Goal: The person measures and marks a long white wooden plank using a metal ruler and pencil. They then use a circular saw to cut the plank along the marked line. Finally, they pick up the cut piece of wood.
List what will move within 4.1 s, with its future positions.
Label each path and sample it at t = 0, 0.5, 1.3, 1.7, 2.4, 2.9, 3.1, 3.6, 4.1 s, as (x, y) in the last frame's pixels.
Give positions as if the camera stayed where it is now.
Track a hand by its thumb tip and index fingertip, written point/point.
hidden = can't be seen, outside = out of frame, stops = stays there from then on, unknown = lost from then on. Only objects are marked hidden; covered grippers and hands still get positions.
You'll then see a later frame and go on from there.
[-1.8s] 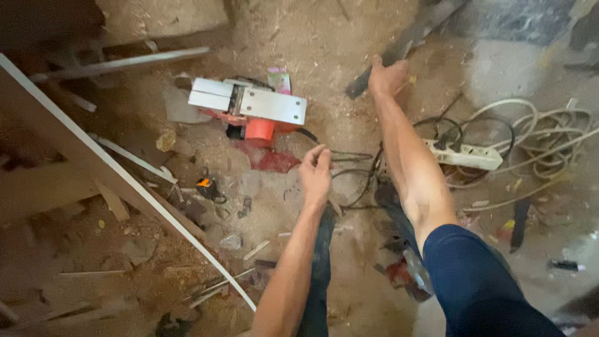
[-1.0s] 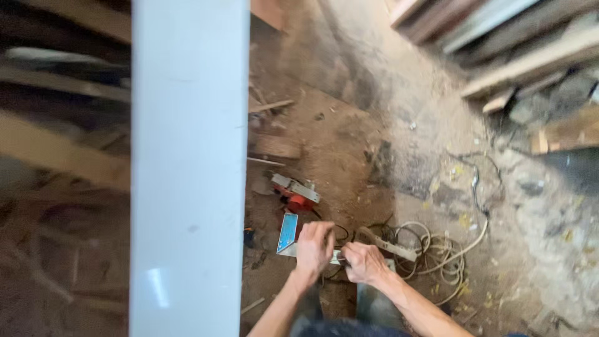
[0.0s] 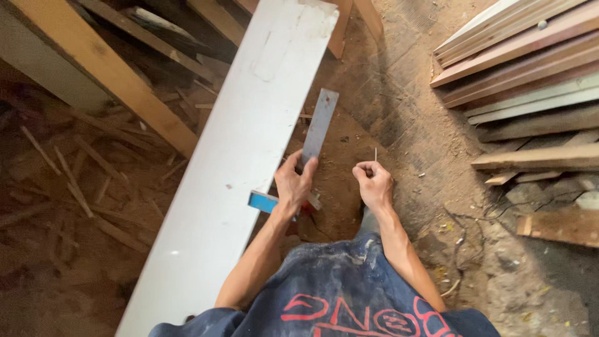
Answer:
metal try square with blue handle: (307, 161) (384, 75) (303, 33) (305, 42) (307, 9) (302, 7) (302, 6) outside (301, 1)
thin pale pencil: (375, 157) (466, 55) outside outside outside outside outside outside outside
left hand: (314, 159)/(304, 149) (397, 69)/(376, 64) (309, 22)/(294, 36) (305, 24)/(295, 43) (302, 7)/(311, 17) (295, 3)/(307, 14) outside/(302, 11) outside/(311, 0) outside/(306, 5)
right hand: (356, 168)/(359, 166) (442, 73)/(440, 73) outside (270, 17)/(272, 18) outside/(263, 1) outside stops

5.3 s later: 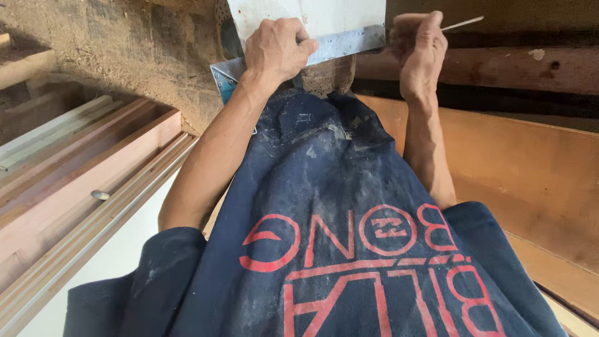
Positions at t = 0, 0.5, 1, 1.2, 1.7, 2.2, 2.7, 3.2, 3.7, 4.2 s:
thin pale pencil: (451, 26) (414, 11) (379, 18) (374, 15) (371, 18) (376, 19) (386, 12) (386, 22) (388, 16) (452, 25)
right hand: (439, 21)/(398, 24) (393, 7)/(376, 12) (365, 26)/(366, 21) (362, 23)/(361, 20) (362, 28)/(359, 20) (363, 26)/(361, 22) (361, 25)/(359, 19) (360, 27)/(358, 23) (361, 25)/(361, 22) (420, 9)/(422, 5)

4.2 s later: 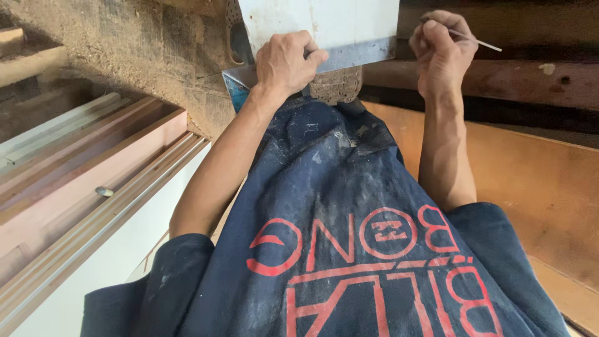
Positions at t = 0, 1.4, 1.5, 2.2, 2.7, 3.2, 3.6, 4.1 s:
thin pale pencil: (463, 36) (409, 42) (405, 37) (397, 29) (425, 12) (423, 41) (506, 21) (445, 30)
right hand: (431, 19)/(433, 16) (381, 43)/(379, 39) (378, 43)/(376, 34) (369, 38)/(371, 34) (396, 19)/(392, 22) (389, 40)/(389, 36) (474, 4)/(475, 13) (400, 35)/(398, 27)

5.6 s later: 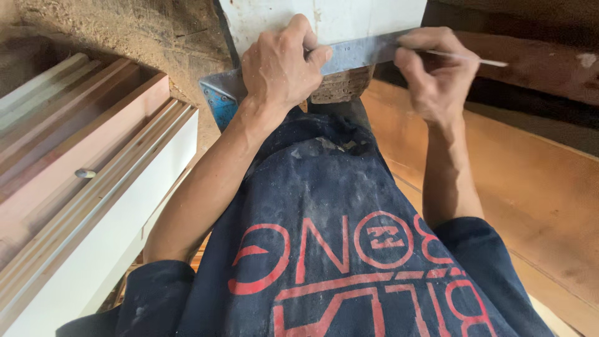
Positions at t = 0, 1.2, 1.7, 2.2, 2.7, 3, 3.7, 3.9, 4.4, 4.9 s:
metal try square with blue handle: (331, 58) (330, 56) (330, 59) (331, 60) (331, 59) (332, 59) (331, 57) (331, 57) (332, 52) outside
thin pale pencil: (454, 56) (436, 40) (431, 36) (425, 39) (427, 37) (532, 37) (441, 82) (446, 78) (456, 69) (467, 21)
left hand: (328, 50)/(308, 46) (331, 49)/(308, 47) (331, 49)/(307, 45) (332, 50)/(308, 49) (330, 49)/(307, 48) (330, 50)/(308, 45) (327, 47)/(307, 42) (328, 48)/(308, 42) (327, 47)/(308, 43) outside
right hand: (406, 47)/(405, 41) (390, 35)/(394, 33) (391, 38)/(390, 37) (394, 35)/(392, 35) (393, 34)/(390, 34) (500, 10)/(484, 6) (426, 42)/(435, 28) (428, 42)/(433, 26) (429, 38)/(440, 19) outside

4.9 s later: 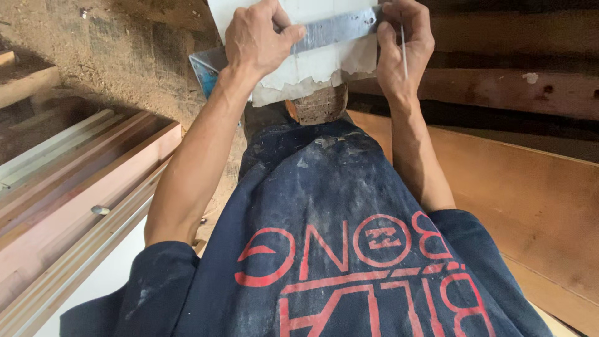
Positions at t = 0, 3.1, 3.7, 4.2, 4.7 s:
metal try square with blue handle: (307, 36) (300, 36) (302, 37) (302, 36) (295, 31)
thin pale pencil: (403, 49) hidden hidden hidden outside
left hand: (302, 30)/(286, 29) (298, 30)/(281, 35) (300, 30)/(284, 34) (301, 29)/(285, 32) (294, 20)/(285, 22)

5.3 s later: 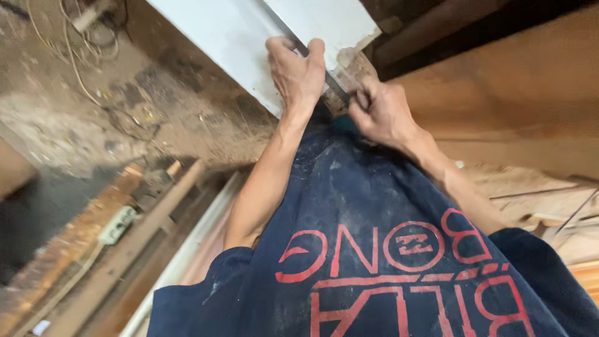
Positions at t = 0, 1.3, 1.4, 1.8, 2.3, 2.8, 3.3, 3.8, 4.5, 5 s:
metal try square with blue handle: (301, 47) (334, 51) stops
thin pale pencil: hidden (378, 52) (379, 51) (378, 52) (377, 53) (377, 53) (432, 19) (349, 13) (377, 75) (369, 64)
left hand: (314, 41)/(291, 45) (347, 71)/(311, 24) (347, 71)/(311, 24) (347, 68)/(310, 23) (347, 69)/(310, 24) (346, 69)/(310, 24) (346, 67)/(308, 23) (346, 71)/(309, 22) (347, 63)/(306, 19) (348, 64)/(308, 19)
right hand: (354, 102)/(369, 103) (360, 73)/(378, 85) (359, 74)/(378, 86) (359, 74)/(379, 86) (358, 75)/(380, 87) (358, 75)/(379, 87) (394, 37)/(387, 45) (325, 11)/(324, 5) (355, 63)/(355, 61) (354, 55)/(356, 55)

